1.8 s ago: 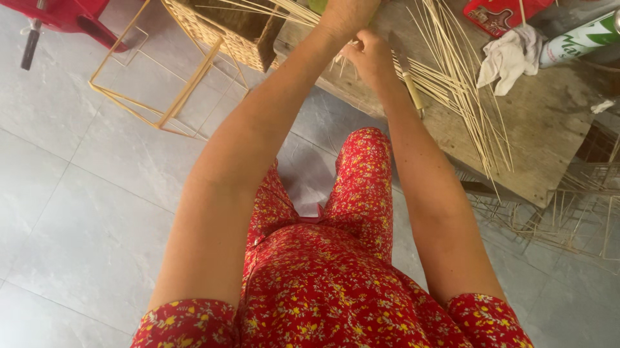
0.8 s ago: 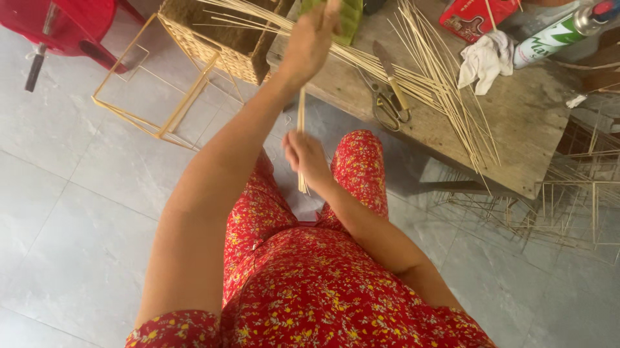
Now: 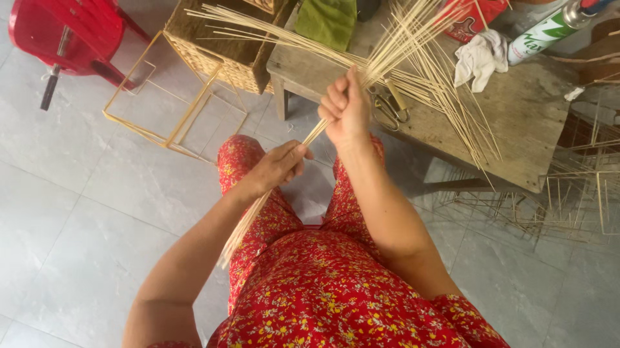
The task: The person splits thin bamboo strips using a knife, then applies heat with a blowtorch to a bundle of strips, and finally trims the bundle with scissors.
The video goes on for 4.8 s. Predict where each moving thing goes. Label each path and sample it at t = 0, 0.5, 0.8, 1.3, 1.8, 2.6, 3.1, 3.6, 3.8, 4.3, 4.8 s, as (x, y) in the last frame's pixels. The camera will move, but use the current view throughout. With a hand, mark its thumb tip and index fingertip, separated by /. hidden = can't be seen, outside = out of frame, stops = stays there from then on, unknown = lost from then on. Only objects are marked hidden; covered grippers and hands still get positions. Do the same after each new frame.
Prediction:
bundle of thin bamboo strips: (325, 123) (341, 128) (301, 82) (364, 100) (292, 75) (328, 43) outside outside outside outside hidden
large metal scissors: (383, 106) (383, 106) (383, 106) (383, 106) (375, 99) (344, 83) outside outside outside hidden hidden
left hand: (304, 145)/(310, 161) (281, 168)/(282, 176) (260, 143)/(266, 150) (301, 161)/(305, 165) (258, 148)/(270, 149) (281, 120)/(289, 127) (295, 71)/(302, 81) (176, 167)/(167, 159) (63, 188)/(17, 172) outside outside
right hand: (352, 66)/(341, 86) (409, 67)/(394, 72) (472, 78)/(458, 61) (356, 104)/(344, 107) (390, 117)/(393, 106) (341, 118)/(340, 102) (327, 24)/(327, 3) outside outside outside outside

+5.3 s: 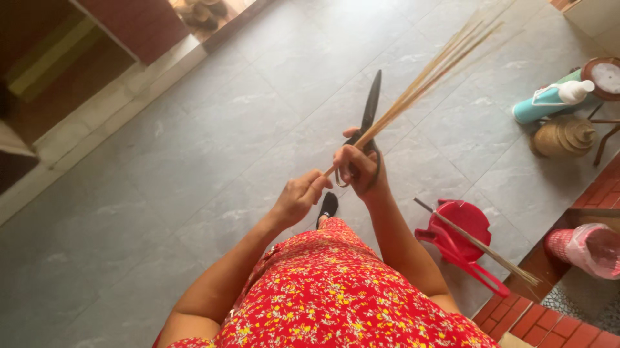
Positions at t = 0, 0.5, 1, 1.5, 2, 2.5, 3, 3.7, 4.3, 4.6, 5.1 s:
bundle of thin bamboo strips: (392, 114) (357, 71) outside outside outside outside outside outside outside outside outside
large metal scissors: (366, 133) (417, 19) outside outside outside outside outside outside outside outside outside
left hand: (323, 178)/(330, 187) (321, 100)/(325, 106) outside outside outside outside outside outside outside outside outside
right hand: (352, 147)/(347, 134) (399, 33)/(398, 25) outside outside outside outside outside outside outside outside outside

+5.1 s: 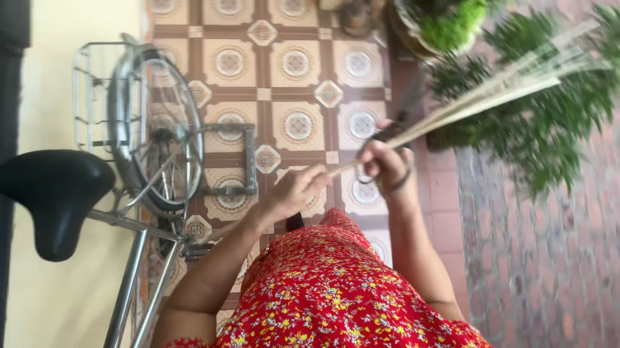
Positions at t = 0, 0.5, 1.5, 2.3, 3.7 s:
bundle of thin bamboo strips: (431, 124) outside outside outside outside
large metal scissors: (395, 130) outside outside outside outside
left hand: (327, 179)/(333, 175) (226, 32)/(222, 34) outside outside outside
right hand: (380, 144)/(382, 124) outside outside outside outside

